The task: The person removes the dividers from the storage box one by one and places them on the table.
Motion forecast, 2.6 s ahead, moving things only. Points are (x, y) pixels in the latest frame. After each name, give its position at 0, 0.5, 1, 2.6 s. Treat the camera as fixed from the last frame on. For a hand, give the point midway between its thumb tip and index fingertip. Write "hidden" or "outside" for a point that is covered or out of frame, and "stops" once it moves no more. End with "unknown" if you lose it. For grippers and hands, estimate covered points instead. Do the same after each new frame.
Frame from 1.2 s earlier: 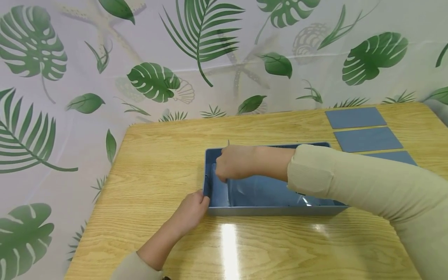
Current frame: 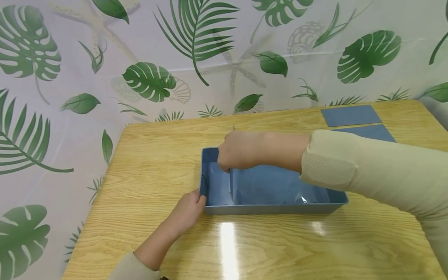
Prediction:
blue plastic divider: (232, 165) (248, 163) (268, 159) (355, 153)
right hand: (240, 166) (252, 162) (273, 156) (354, 154)

